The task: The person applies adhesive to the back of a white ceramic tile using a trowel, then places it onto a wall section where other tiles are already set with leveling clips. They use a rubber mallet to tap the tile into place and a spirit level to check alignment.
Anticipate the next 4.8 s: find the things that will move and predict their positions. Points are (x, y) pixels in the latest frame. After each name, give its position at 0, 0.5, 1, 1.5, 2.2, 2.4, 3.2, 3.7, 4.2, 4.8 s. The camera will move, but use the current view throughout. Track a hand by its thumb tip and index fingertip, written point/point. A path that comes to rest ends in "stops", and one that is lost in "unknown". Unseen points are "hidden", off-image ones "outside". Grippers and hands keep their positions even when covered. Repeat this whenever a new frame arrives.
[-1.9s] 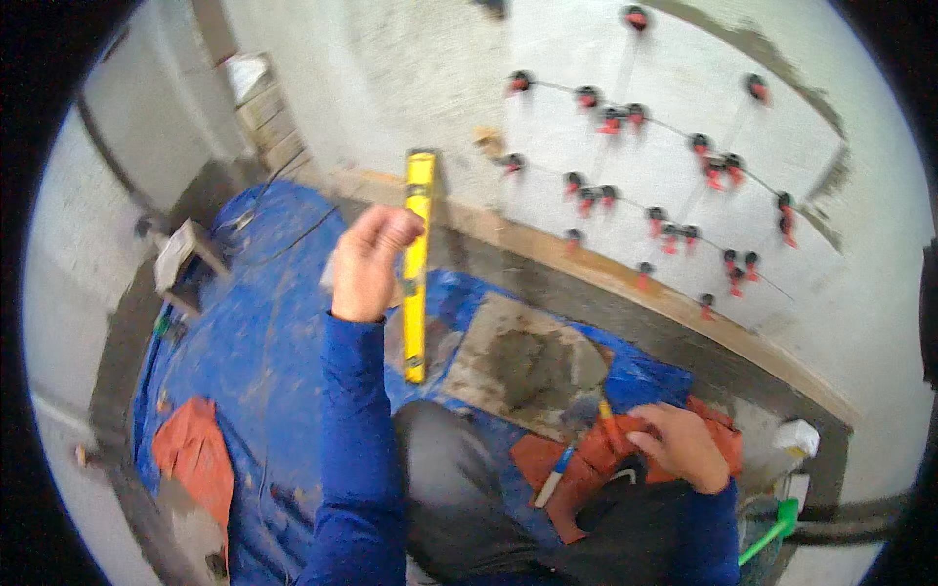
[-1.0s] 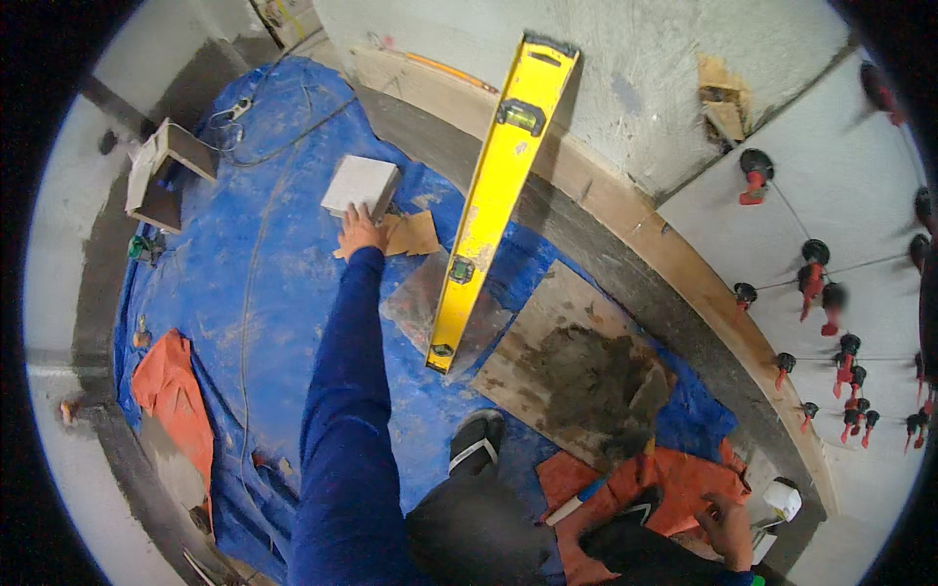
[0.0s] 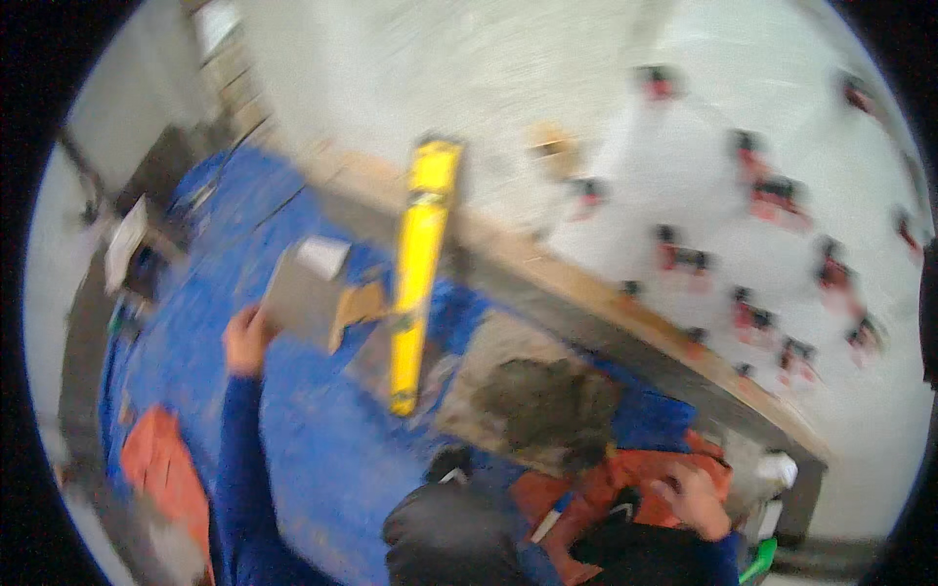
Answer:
white square ceramic tile: (303, 299) (690, 495) (899, 378) (875, 330) (916, 348) (919, 351) (901, 335) (737, 350) (732, 341) (728, 325)
left hand: (261, 309)/(268, 309) (582, 456)/(594, 433) (638, 458)/(620, 449) (593, 429)/(582, 414) (581, 437)/(573, 419) (573, 436)/(565, 417) (706, 432)/(702, 385) (644, 424)/(650, 387) (649, 416)/(657, 382) (675, 415)/(692, 360)
right hand: (652, 484)/(656, 464) (688, 508)/(703, 502) (901, 421)/(906, 410) (891, 370)/(894, 359) (911, 410)/(913, 392) (911, 414)/(914, 396) (884, 416)/(899, 360) (754, 431)/(754, 387) (742, 416)/(738, 382) (786, 353)/(770, 325)

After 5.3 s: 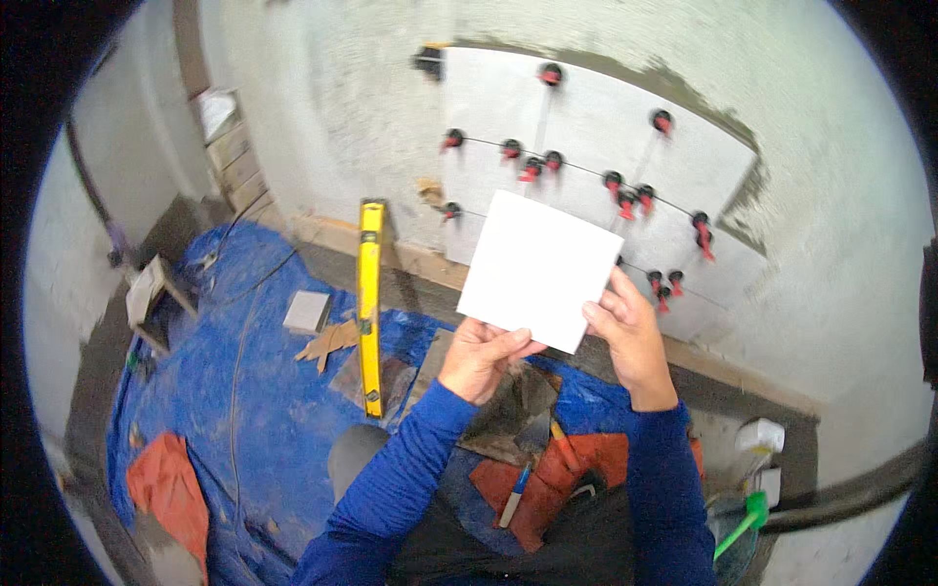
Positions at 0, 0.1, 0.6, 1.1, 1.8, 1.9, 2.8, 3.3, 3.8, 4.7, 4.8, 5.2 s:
white square ceramic tile: (539, 271) (545, 275) (565, 283) (560, 282) (556, 289) (555, 289) (778, 253) (784, 269) (782, 263) (812, 237) (804, 233) (752, 202)
left hand: (526, 332)/(519, 293) (534, 336)/(529, 300) (554, 343)/(548, 303) (548, 342)/(543, 303) (537, 345)/(533, 308) (538, 345)/(534, 308) (506, 403)/(505, 380) (503, 422)/(503, 395) (510, 425)/(508, 397) (690, 278)/(678, 245) (739, 233)/(723, 209) (721, 147)/(717, 150)
right hand: (587, 307)/(594, 263) (591, 308)/(595, 262) (611, 313)/(619, 266) (606, 313)/(612, 264) (596, 319)/(599, 275) (598, 317)/(600, 274) (806, 280)/(814, 268) (808, 294)/(817, 284) (806, 290)/(814, 279) (786, 261)/(793, 250) (778, 256)/(784, 240) (788, 282)/(780, 252)

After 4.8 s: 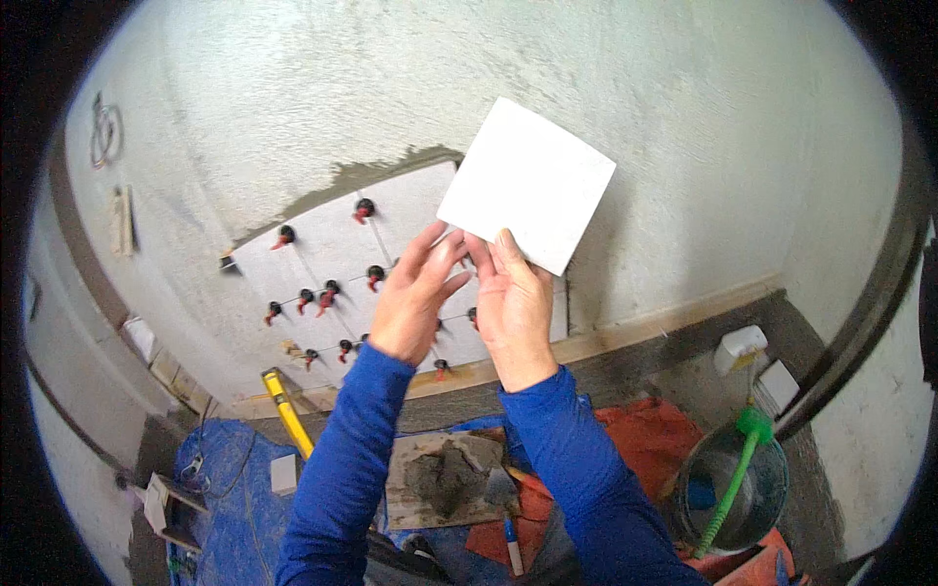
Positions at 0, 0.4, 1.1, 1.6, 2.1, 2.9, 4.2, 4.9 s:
white square ceramic tile: (528, 185) (454, 210) (544, 225) (557, 228) (549, 226) (511, 346) (539, 190) (526, 192)
left hand: (440, 253)/(445, 234) (384, 203)/(395, 202) (431, 423)/(431, 428) (416, 478)/(411, 476) (421, 482)/(418, 482) (407, 441)/(421, 436) (365, 430)/(385, 422) (374, 429)/(394, 424)
right hand: (503, 233)/(519, 207) (553, 237)/(542, 214) (593, 236)/(590, 216) (601, 238)/(600, 221) (593, 237)/(592, 218) (529, 308)/(517, 292) (570, 177)/(578, 160) (554, 178)/(565, 161)

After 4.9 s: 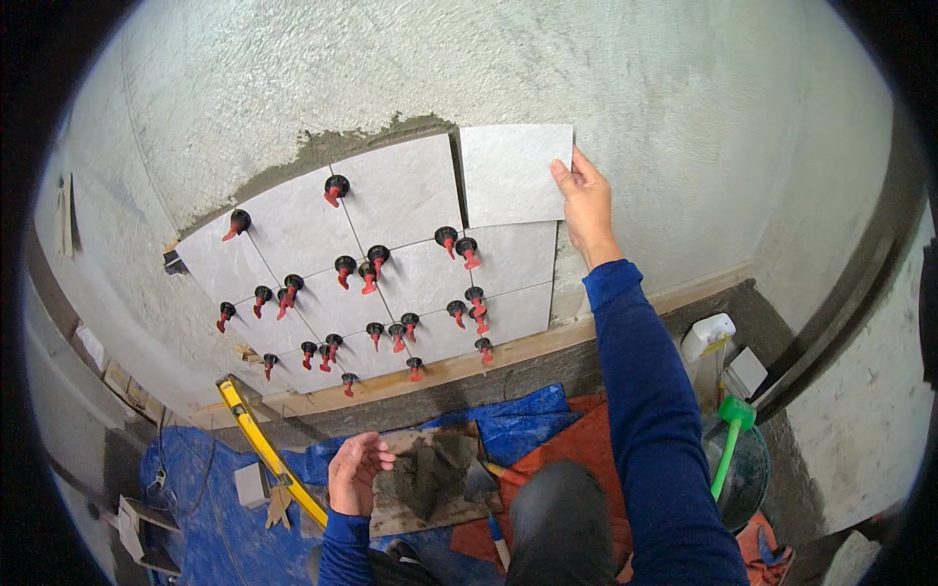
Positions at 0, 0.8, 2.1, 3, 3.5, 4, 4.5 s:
left hand: (353, 446)/(373, 436) (374, 445)/(392, 437) (381, 441)/(400, 433) (382, 442)/(399, 433) (380, 443)/(399, 435) (378, 444)/(396, 435) (377, 448)/(393, 441)
right hand: (551, 161)/(560, 143) (549, 163)/(566, 144) (511, 137)/(496, 116) (500, 143)/(484, 124) (500, 141)/(485, 126) (508, 172)/(530, 123) (550, 186)/(564, 169)

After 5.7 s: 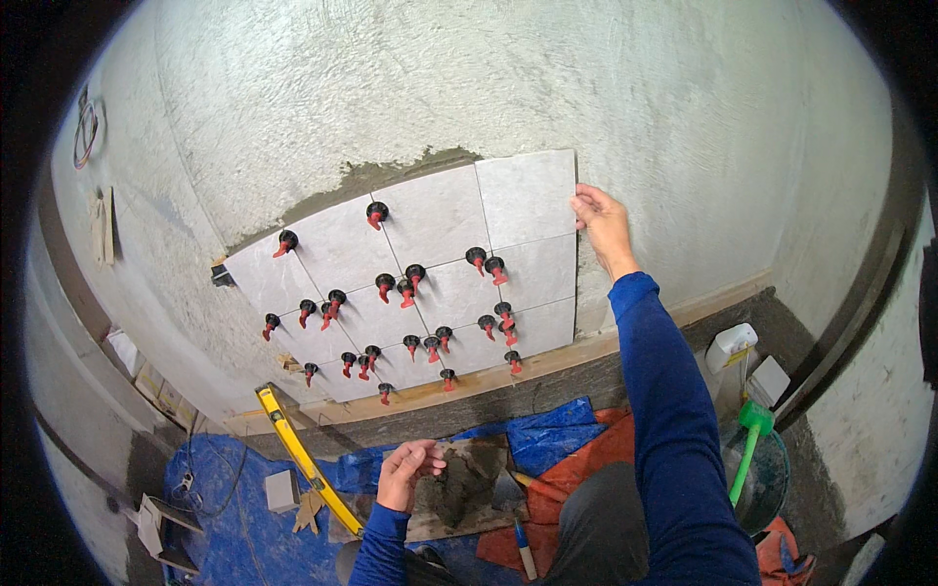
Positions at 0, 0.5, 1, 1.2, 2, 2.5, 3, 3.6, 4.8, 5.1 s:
white square ceramic tile: (526, 196) (520, 196) (522, 195) (520, 197) (521, 197) (519, 195) (514, 195) (495, 198) (508, 190) (596, 177)
left hand: (417, 449)/(432, 445) (419, 450)/(433, 446) (418, 449)/(432, 445) (420, 450)/(434, 446) (424, 450)/(437, 447) (422, 453)/(435, 448) (425, 453)/(437, 448) (334, 492)/(345, 491) (354, 489)/(362, 487) (377, 488)/(381, 484)
right hand: (571, 200)/(572, 188) (569, 200)/(569, 189) (571, 197)/(571, 187) (570, 198)/(570, 189) (570, 198)/(570, 189) (570, 197)/(569, 188) (567, 197)/(568, 189) (562, 199)/(563, 190) (568, 194)/(569, 184) (628, 231)/(632, 208)

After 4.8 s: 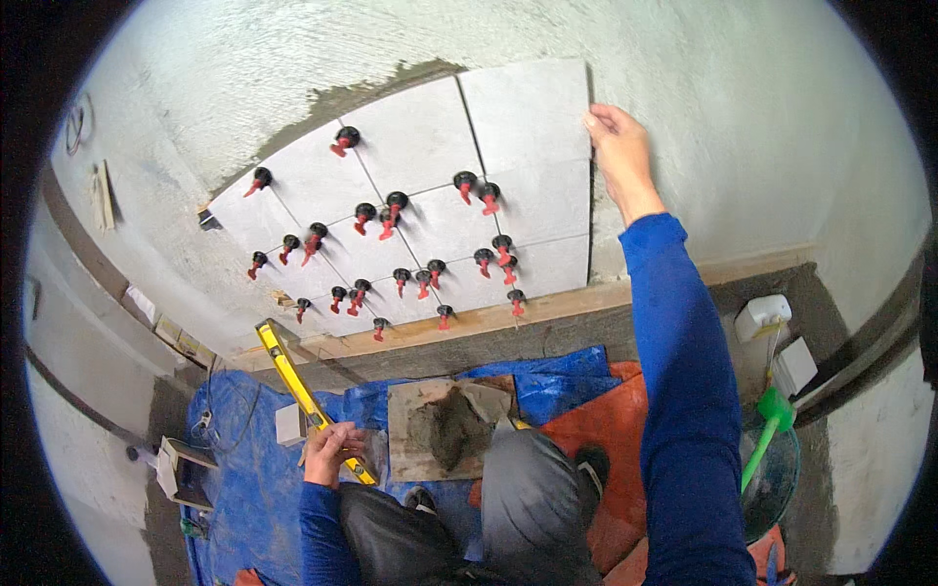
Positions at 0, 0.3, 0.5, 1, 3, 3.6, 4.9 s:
white square ceramic tile: (525, 114) (622, 104) (624, 175) (380, 417) (330, 393) stops
left hand: (339, 430)/(350, 427) (361, 429)/(368, 425) (393, 426)/(384, 404) (328, 472)/(328, 465) (311, 435)/(299, 428) (307, 446)/(304, 458) (308, 425)/(284, 443)
right hand: (585, 117)/(588, 107) (656, 166)/(663, 139) (669, 216)/(679, 199) (349, 421)/(345, 408) (530, 443)/(536, 436) (534, 446)/(542, 438) (520, 447)/(526, 439)

